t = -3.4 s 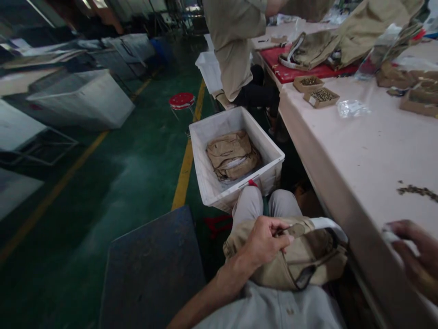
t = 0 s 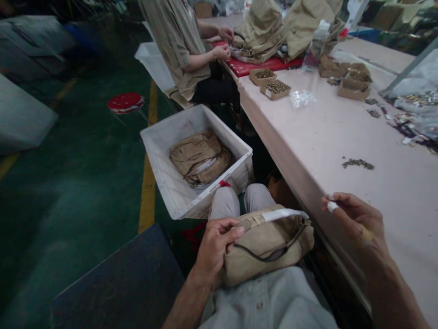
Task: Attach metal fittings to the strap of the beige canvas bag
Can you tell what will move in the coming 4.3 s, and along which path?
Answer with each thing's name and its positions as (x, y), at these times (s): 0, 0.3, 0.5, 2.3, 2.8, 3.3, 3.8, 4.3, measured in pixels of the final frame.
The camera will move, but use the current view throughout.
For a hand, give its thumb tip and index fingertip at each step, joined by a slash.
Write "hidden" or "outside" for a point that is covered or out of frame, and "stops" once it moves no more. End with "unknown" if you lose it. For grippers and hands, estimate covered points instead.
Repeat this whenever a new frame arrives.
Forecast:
beige canvas bag with white-wrapped strap: (267, 245) (267, 245) (262, 244) (261, 204) (250, 214) (250, 225) (245, 220) hidden
left hand: (244, 230)/(243, 233) (239, 231)/(239, 232) (227, 242)/(232, 238) unknown
right hand: (330, 207)/(330, 199) (312, 225)/(316, 215) (304, 227)/(305, 219) (283, 212)/(283, 205) (281, 194)/(280, 185) (281, 188)/(277, 177) (278, 183)/(276, 180) unknown

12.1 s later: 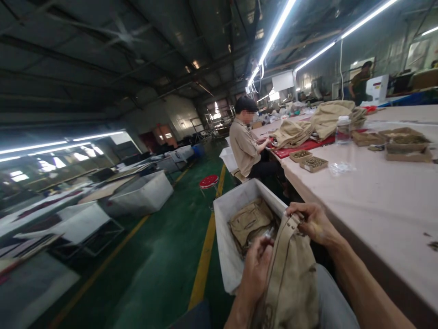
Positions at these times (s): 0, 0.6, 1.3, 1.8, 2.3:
beige canvas bag with white-wrapped strap: (291, 283) (281, 299) (293, 273) (324, 309) outside
left hand: (271, 248)/(274, 242) (280, 256)/(294, 251) (284, 225)/(286, 237) (291, 287)/(294, 283) (280, 277)/(297, 263)
right hand: (295, 225)/(289, 219) (295, 241)/(288, 227) (302, 257)/(306, 216) (325, 290)/(315, 246) (354, 314)/(332, 272)

